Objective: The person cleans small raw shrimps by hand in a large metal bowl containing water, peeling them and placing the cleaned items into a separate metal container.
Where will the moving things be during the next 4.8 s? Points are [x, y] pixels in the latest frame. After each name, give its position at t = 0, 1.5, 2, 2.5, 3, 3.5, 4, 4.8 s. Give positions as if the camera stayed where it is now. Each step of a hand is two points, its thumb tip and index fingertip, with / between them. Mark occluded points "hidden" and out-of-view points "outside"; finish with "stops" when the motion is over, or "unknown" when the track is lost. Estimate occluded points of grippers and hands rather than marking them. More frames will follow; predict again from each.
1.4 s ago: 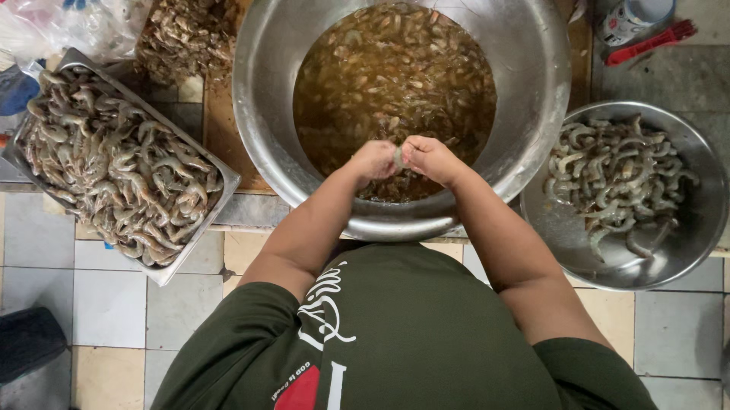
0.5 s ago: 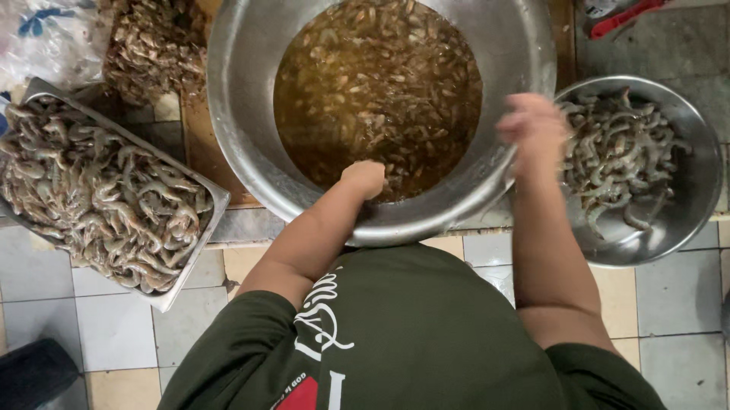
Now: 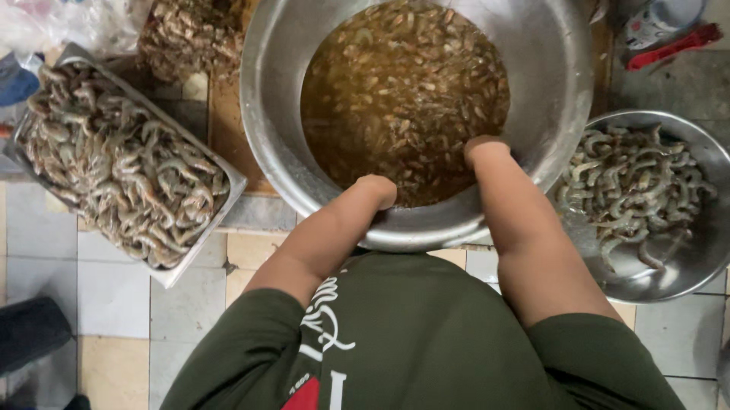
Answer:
small raw shrimp: hidden [413, 169] [414, 167] [420, 162] [413, 167] [412, 163] [417, 146] [420, 154]
left hand: [382, 198]/[385, 198] [414, 179]/[413, 135] [408, 168]/[404, 170] [405, 178]/[406, 167] [410, 167]/[410, 167] [406, 159]/[415, 150] [394, 152]/[403, 146] [385, 170]/[386, 140]
right hand: [475, 157]/[475, 153] [419, 176]/[420, 168] [413, 166]/[419, 170] [420, 164]/[427, 167] [413, 172]/[412, 171] [414, 163]/[419, 163] [423, 151]/[422, 155] [430, 159]/[432, 157]

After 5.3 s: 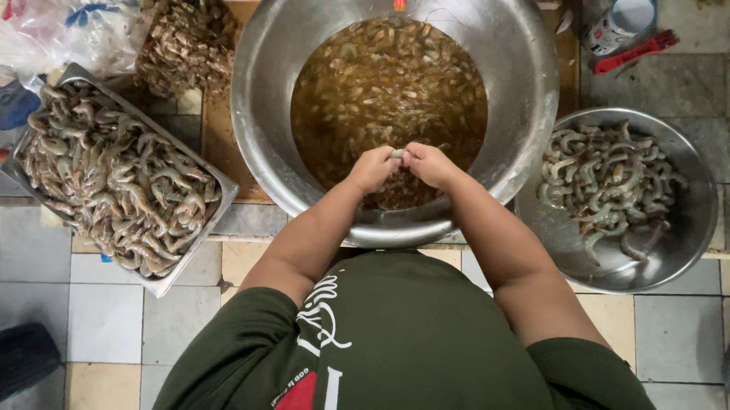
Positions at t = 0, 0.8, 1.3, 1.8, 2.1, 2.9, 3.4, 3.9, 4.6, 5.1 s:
small raw shrimp: [398, 154] [405, 156] [397, 163] [447, 132] hidden hidden hidden hidden hidden hidden
small raw shrimp: hidden hidden hidden hidden hidden hidden [378, 187] [395, 163] [393, 168] [402, 156]
left hand: [398, 162]/[397, 162] [401, 157]/[408, 145] [396, 155]/[398, 154] [388, 170]/[386, 171] [386, 188]/[390, 186] [369, 209]/[376, 194] [376, 188]/[379, 188] [383, 160]/[389, 158] [396, 148]/[401, 158] [397, 156]/[402, 158]
right hand: [402, 157]/[404, 166] [407, 149]/[411, 163] [399, 158]/[400, 166] [465, 140]/[463, 138] [613, 159]/[589, 149] [446, 186]/[445, 185] [424, 155]/[415, 159] [427, 157]/[420, 152] [398, 165]/[395, 152] [407, 165]/[403, 151]

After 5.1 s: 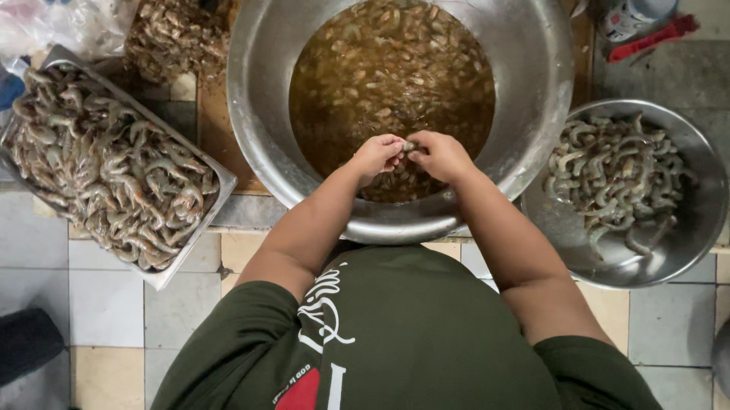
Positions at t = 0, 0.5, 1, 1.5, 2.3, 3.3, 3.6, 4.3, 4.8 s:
small raw shrimp: [407, 147] [407, 149] [409, 153] [403, 145] [400, 146] [398, 141] [399, 145] [404, 147] [393, 151]
left hand: [403, 146]/[407, 148] [404, 150]/[402, 151] [405, 157]/[411, 143] [399, 143]/[405, 138] [395, 146]/[402, 135] [391, 140]/[396, 135] [369, 118]/[375, 115] [401, 142]/[403, 137] [388, 127]/[392, 124]
right hand: [412, 157]/[409, 141] [408, 153]/[414, 159] [409, 149]/[407, 159] [403, 148]/[404, 154] [405, 148]/[407, 150] [406, 147]/[404, 154] [407, 146]/[405, 155] [405, 150]/[405, 158] [396, 151]/[398, 157]

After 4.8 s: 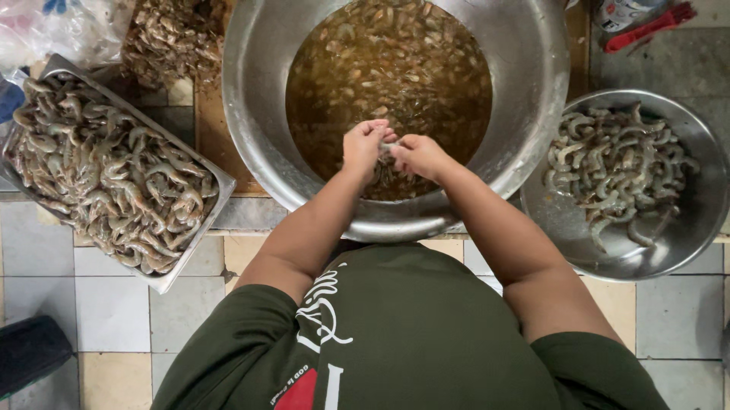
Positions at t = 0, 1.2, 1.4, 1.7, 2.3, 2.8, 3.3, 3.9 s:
small raw shrimp: hidden [393, 158] [394, 161] [397, 149] [400, 155] [396, 144] [400, 152] [398, 143]
left hand: [383, 125]/[387, 122] [391, 170]/[397, 161] [392, 167]/[396, 150] [393, 154]/[394, 153] [373, 164]/[372, 163] [384, 148]/[380, 151] [399, 153]/[397, 150] [392, 149]/[397, 142]
right hand: [392, 149]/[394, 154] [447, 154]/[449, 136] [406, 164]/[396, 155] [400, 161]/[410, 157] [410, 156]/[413, 157] [402, 149]/[409, 153] [400, 153]/[402, 154] [398, 145]/[403, 151]

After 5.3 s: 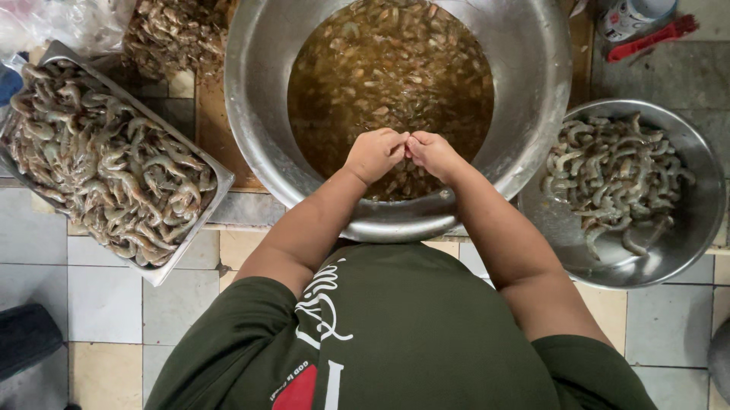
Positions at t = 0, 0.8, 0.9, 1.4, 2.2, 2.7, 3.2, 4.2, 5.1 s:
small raw shrimp: hidden hidden hidden hidden hidden [411, 141] [411, 146] [401, 139] [396, 140]
left hand: [404, 146]/[409, 140] [393, 145]/[395, 137] [395, 143]/[392, 143] [343, 113]/[344, 112] [377, 121]/[376, 118] [413, 148]/[406, 132] [406, 150]/[399, 148] [388, 134]/[393, 129] [384, 135]/[399, 125]
right hand: [408, 140]/[407, 152] [400, 137]/[401, 148] [404, 135]/[404, 145] [597, 139]/[587, 143] [434, 170]/[434, 168] [415, 146]/[415, 140] [412, 149]/[414, 157] [406, 136]/[406, 142] [402, 140]/[403, 139]

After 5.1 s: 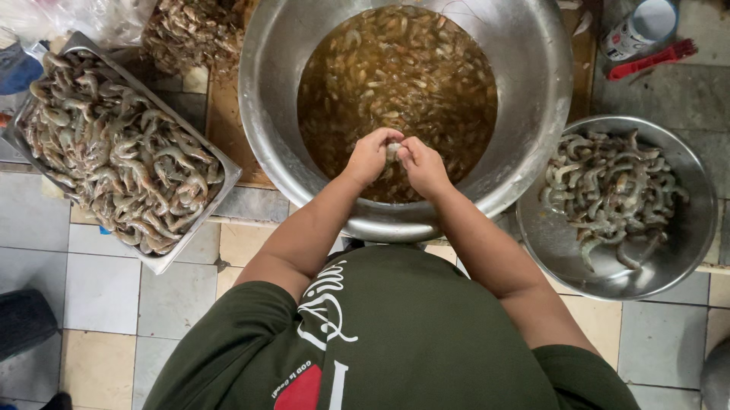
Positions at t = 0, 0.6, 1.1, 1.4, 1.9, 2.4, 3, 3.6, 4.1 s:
small raw shrimp: [395, 149] [408, 141] [400, 146] [410, 142] [407, 147] [410, 150] [406, 150] hidden hidden
left hand: [384, 144]/[399, 135] [395, 150]/[400, 139] [375, 145]/[384, 147] [379, 148]/[376, 158] [400, 160]/[403, 137] [406, 153]/[411, 148] [394, 163]/[404, 140] [340, 121]/[335, 109] [371, 182]/[374, 180]
right hand: [400, 150]/[402, 149] [412, 144]/[409, 145] [410, 146]/[408, 152] [418, 146]/[412, 148] [415, 147]/[412, 158] [411, 150]/[409, 160] [412, 150]/[411, 159] [617, 167]/[604, 166] [426, 153]/[423, 147]

